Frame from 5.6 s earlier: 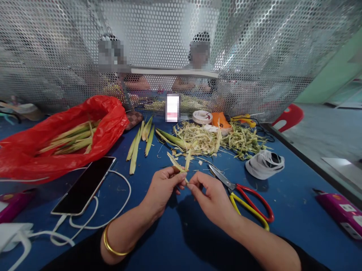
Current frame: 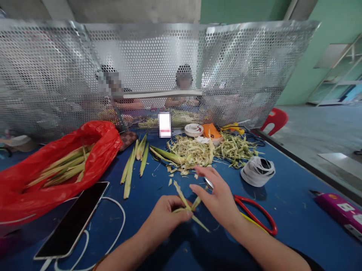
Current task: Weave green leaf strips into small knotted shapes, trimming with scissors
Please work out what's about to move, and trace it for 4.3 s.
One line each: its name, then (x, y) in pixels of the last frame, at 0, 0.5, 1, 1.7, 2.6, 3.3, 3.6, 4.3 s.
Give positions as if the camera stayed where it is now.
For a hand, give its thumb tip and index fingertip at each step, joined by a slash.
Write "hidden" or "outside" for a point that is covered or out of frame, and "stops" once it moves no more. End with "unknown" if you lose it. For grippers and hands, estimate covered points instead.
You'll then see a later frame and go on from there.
woven green leaf strips: (190, 212) (192, 211) (191, 217) (183, 203) (182, 194) stops
left hand: (195, 213)/(196, 212) (198, 214)/(191, 232) (196, 212)/(194, 229) (186, 193)/(183, 214) (180, 191)/(183, 192) (184, 192)/(184, 200) (184, 195)/(187, 194) (186, 194)/(186, 191)
right hand: (193, 186)/(192, 171) (190, 195)/(192, 205) (192, 189)/(197, 198) (193, 183)/(191, 182) (184, 202)/(178, 205) (189, 195)/(187, 201) stops

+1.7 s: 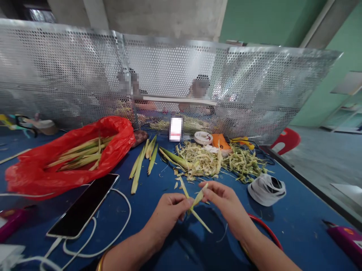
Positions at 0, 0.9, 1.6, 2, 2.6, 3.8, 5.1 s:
woven green leaf strips: (191, 206) (191, 197) (192, 199) (192, 200) (191, 198) (193, 198) (194, 201)
left hand: (195, 197)/(190, 217) (189, 194)/(191, 196) (193, 196)/(192, 203) (193, 198)/(195, 198) (195, 197)/(194, 195) (199, 204)/(194, 199) (196, 198)/(200, 199)
right hand: (203, 188)/(200, 187) (192, 205)/(185, 207) (197, 199)/(194, 206) (199, 198)/(194, 205) (199, 198)/(197, 204) (202, 197)/(198, 203) (198, 196)/(193, 199)

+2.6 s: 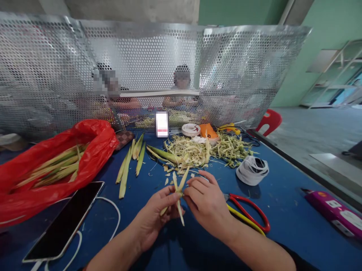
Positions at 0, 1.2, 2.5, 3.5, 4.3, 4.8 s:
woven green leaf strips: (179, 193) (180, 194) (182, 197) (181, 202) (178, 197) (177, 193)
left hand: (181, 193)/(182, 191) (186, 199)/(181, 195) (182, 194)/(188, 193) (181, 200)/(186, 211) (179, 195)/(185, 198) (183, 197)/(190, 197)
right hand: (187, 193)/(185, 199) (189, 191)/(185, 198) (186, 190)/(181, 194) (188, 198)/(185, 200) (183, 208)/(175, 210) (177, 219)/(165, 213)

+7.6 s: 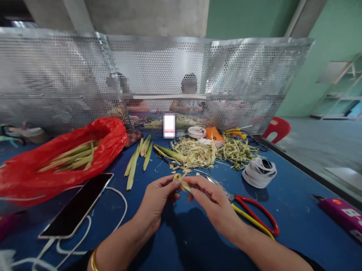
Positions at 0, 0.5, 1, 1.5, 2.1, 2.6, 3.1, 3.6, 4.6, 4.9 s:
woven green leaf strips: (179, 180) (183, 186) (187, 188) (189, 193) (196, 206) (198, 210) (200, 217) (201, 217) (182, 187) (184, 187)
left hand: (183, 180)/(182, 177) (189, 186)/(186, 184) (187, 191)/(185, 186) (188, 196)/(191, 194) (200, 209)/(200, 209) (203, 216)/(197, 222) (209, 222)/(200, 232) (207, 223)/(198, 236) (183, 183)/(189, 190) (190, 189)/(193, 192)
right hand: (193, 189)/(183, 182) (192, 187)/(190, 188) (190, 189)/(195, 188) (187, 191)/(190, 187) (196, 184)/(198, 190) (193, 187)/(193, 191) (193, 188)/(194, 194) (189, 189)/(192, 197) (186, 199)/(181, 198) (193, 197)/(185, 198)

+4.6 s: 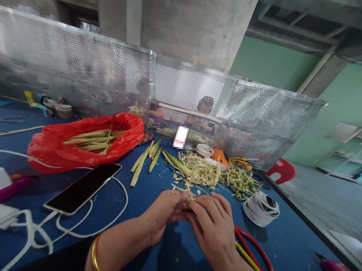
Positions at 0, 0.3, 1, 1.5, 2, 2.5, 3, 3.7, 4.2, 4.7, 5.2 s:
woven green leaf strips: (191, 196) (192, 197) (188, 198) (192, 208) (194, 217) (198, 225) (200, 223) (192, 188) (193, 191) (190, 199) (193, 199)
left hand: (193, 193)/(195, 202) (199, 200)/(199, 205) (197, 195)/(195, 196) (203, 207)/(199, 214) (206, 222)/(204, 225) (208, 229)/(208, 238) (205, 205)/(207, 232) (198, 194)/(196, 191) (197, 195)/(196, 195) (202, 200)/(196, 208) (199, 193)/(195, 203)
right hand: (193, 210)/(189, 207) (200, 209)/(191, 208) (195, 216)/(192, 213) (197, 201)/(200, 209) (195, 203)/(194, 203) (197, 203)/(200, 210) (202, 196)/(197, 205) (194, 206)/(196, 216) (194, 210)/(197, 227) (198, 204)/(201, 218) (201, 204)/(206, 219)

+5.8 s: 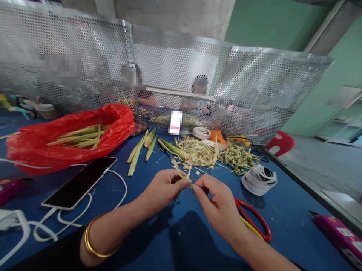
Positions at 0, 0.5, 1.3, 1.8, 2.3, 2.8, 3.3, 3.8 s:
woven green leaf strips: (186, 180) (188, 181) (190, 192) (192, 199) (192, 195) (184, 178) (188, 185) (191, 184)
left hand: (193, 179)/(189, 185) (191, 176)/(191, 185) (198, 196)/(193, 203) (202, 196)/(185, 212) (199, 187)/(199, 200) (194, 180)/(191, 185) (195, 181)/(190, 193) (193, 179)/(194, 188)
right hand: (196, 186)/(202, 198) (196, 174)/(195, 187) (194, 183)/(197, 190) (190, 186)/(195, 193) (201, 175)/(195, 178) (190, 188)/(194, 203) (195, 177)/(196, 181) (204, 172)/(201, 172)

